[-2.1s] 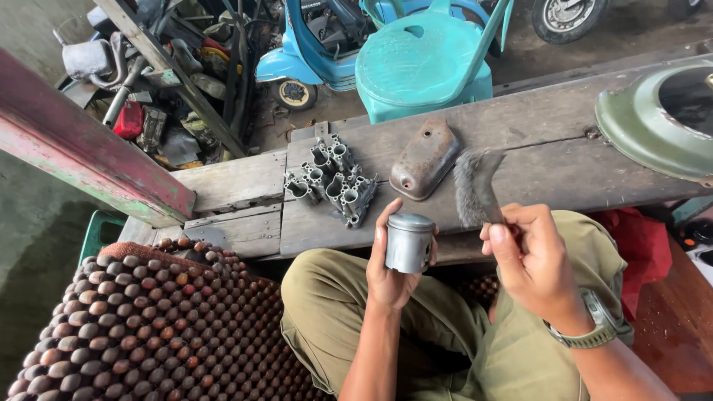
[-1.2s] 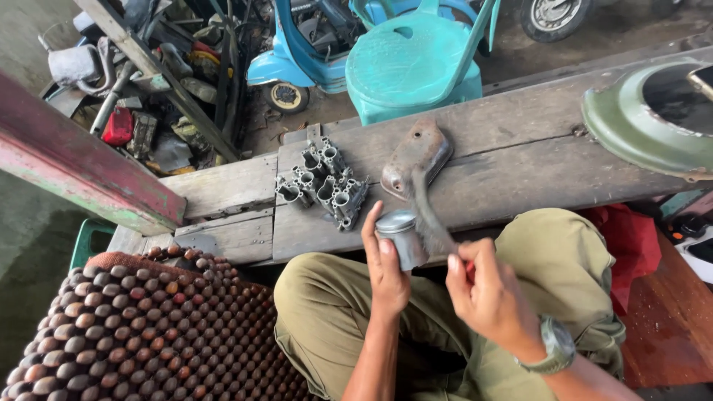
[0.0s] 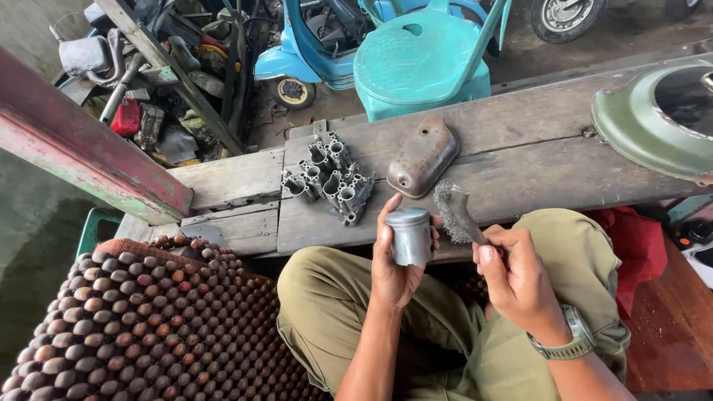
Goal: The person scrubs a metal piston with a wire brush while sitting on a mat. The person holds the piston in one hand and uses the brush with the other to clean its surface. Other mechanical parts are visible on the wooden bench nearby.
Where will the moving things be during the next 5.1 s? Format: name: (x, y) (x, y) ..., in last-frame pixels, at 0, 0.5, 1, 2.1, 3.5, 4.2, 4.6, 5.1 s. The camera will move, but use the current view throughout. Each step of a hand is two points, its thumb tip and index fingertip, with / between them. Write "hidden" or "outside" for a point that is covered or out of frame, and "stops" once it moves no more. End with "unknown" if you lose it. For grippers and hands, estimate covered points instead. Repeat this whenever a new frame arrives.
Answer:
silver metal piston: (409, 236) (410, 238) (411, 241) (411, 242) (420, 245) stops
wire brush with red handle: (466, 223) (415, 279) (416, 281) (430, 266) (438, 269) (449, 262) (442, 273) (454, 262)
left hand: (387, 230)/(400, 196) (384, 228)/(410, 198) (386, 228)/(412, 199) (384, 229)/(415, 203) (393, 231)/(425, 209) stops
right hand: (486, 255)/(490, 252) (445, 277)/(456, 269) (444, 282)/(461, 274) (453, 279)/(472, 277) (461, 280)/(475, 276) (468, 277)/(479, 272) stops

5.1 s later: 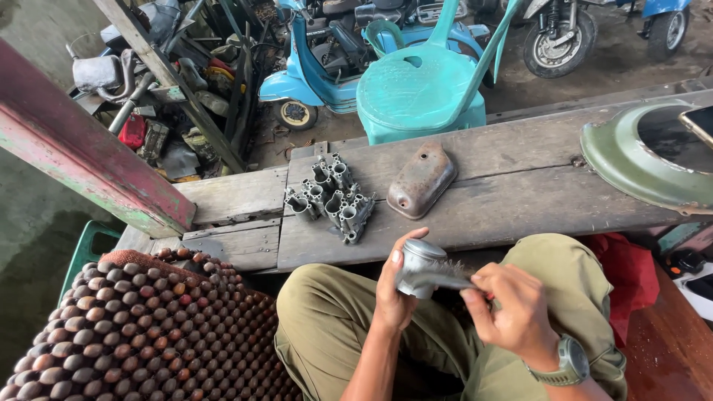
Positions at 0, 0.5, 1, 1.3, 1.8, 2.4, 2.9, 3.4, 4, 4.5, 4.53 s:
wire brush with red handle: (450, 280) (442, 287) (437, 297) (435, 296) (448, 278) (449, 280) (442, 288) (452, 288) (442, 288) (437, 295) (445, 290)

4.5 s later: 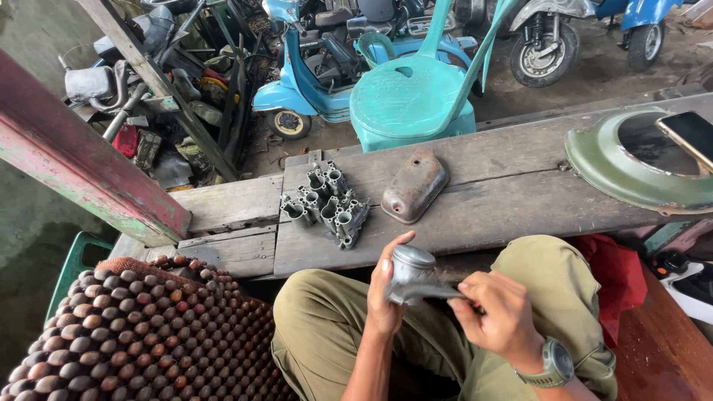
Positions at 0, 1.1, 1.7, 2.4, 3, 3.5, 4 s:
silver metal piston: (410, 272) (391, 273) (445, 307) (428, 250) (401, 246) (407, 246) (413, 248)
wire brush with red handle: (439, 291) (497, 238) (562, 191) (517, 202) (424, 263) (420, 275) (426, 283)
left hand: (387, 261)/(411, 233) (367, 264)/(392, 233) (411, 287)/(445, 260) (397, 235)/(431, 209) (381, 239)/(400, 206) (385, 234)/(403, 211) (390, 238)/(408, 214)
right hand: (455, 301)/(466, 297) (495, 265)/(490, 275) (542, 220)/(524, 226) (523, 235)/(519, 245) (447, 276)/(456, 270) (447, 288)/(456, 279) (450, 293)/(462, 288)

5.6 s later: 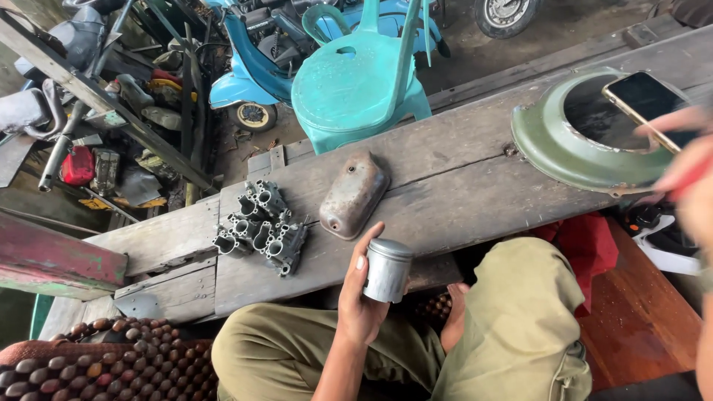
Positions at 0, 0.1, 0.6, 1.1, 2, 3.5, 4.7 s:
silver metal piston: (387, 270) (389, 264) (359, 232) (360, 260) (359, 271) (364, 288) (357, 293)
wire brush with red handle: (691, 178) (551, 160) (359, 192) (432, 164) (399, 269) (431, 211) (425, 241)
left hand: (363, 256)/(382, 224) (364, 254)/(377, 219) (330, 232)/(359, 205) (337, 270)/(348, 217) (325, 274)/(358, 232) (320, 275)/(368, 234) (322, 286)/(362, 245)
right hand: (663, 152)/(640, 180) (574, 181)/(563, 185) (405, 198)/(405, 187) (458, 185)/(463, 178) (421, 269)/(424, 253) (460, 214)/(472, 195) (456, 238)/(459, 218)

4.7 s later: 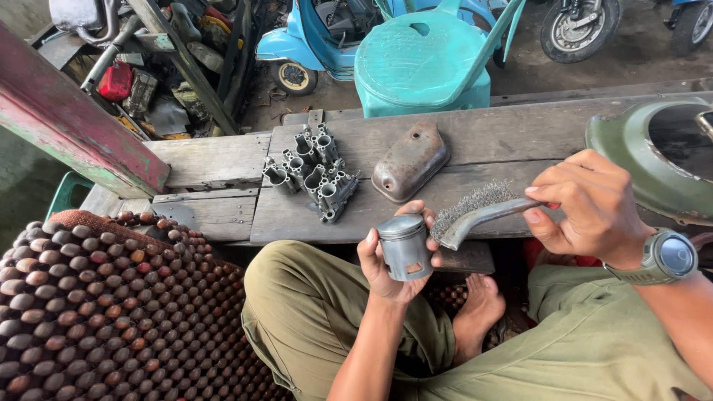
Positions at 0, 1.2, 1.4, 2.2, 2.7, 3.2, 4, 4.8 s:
silver metal piston: (405, 247) (414, 239) (417, 237) (420, 236) (417, 236) (413, 250) stops
wire brush with red handle: (494, 209) (462, 230) (453, 258) (460, 241) (459, 244) (464, 266) (466, 269) (478, 256)
left hand: (374, 231)/(421, 204) (374, 218)/(423, 193) (377, 216)/(427, 196) (377, 220)/(426, 191) (375, 227)/(421, 201) (367, 229)/(428, 211) (374, 242)/(420, 204) (391, 246)/(408, 203)
right hand: (530, 212)/(537, 195) (490, 238)/(498, 223) (484, 251)/(493, 236) (494, 235)/(507, 222) (493, 238)/(507, 223) (501, 258)/(506, 234) (504, 263)/(508, 234) (517, 252)/(522, 224)

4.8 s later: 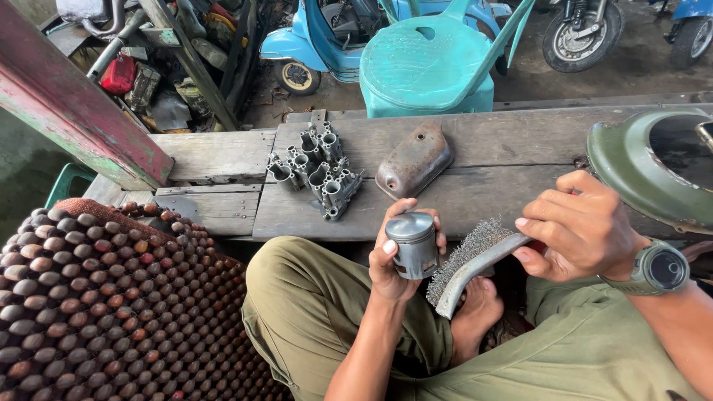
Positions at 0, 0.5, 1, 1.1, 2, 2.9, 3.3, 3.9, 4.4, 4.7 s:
silver metal piston: (413, 245) (409, 238) (410, 239) (411, 239) (421, 237) (426, 238) (430, 237) (424, 236) (423, 236) (414, 249)
wire brush with red handle: (481, 257) (487, 255) (485, 254) (483, 254) (468, 248) (456, 264) (464, 256) (472, 235) (465, 248) (509, 215)
left hand: (395, 245)/(412, 203) (379, 229)/(419, 194) (390, 236)/(422, 197) (394, 238)/(422, 196) (401, 235)/(421, 201) (405, 234)/(422, 202) (407, 234)/(426, 201) (405, 239)/(417, 206) (401, 238)/(420, 205) (383, 236)/(425, 212)
right hand: (520, 253)/(526, 226) (527, 252)/(532, 225) (525, 248)/(531, 223) (524, 248)/(530, 222) (501, 245)/(510, 228) (492, 253)/(500, 236) (502, 250)/(509, 230) (502, 237)/(510, 223) (505, 244)/(510, 227) (548, 210)/(553, 197)

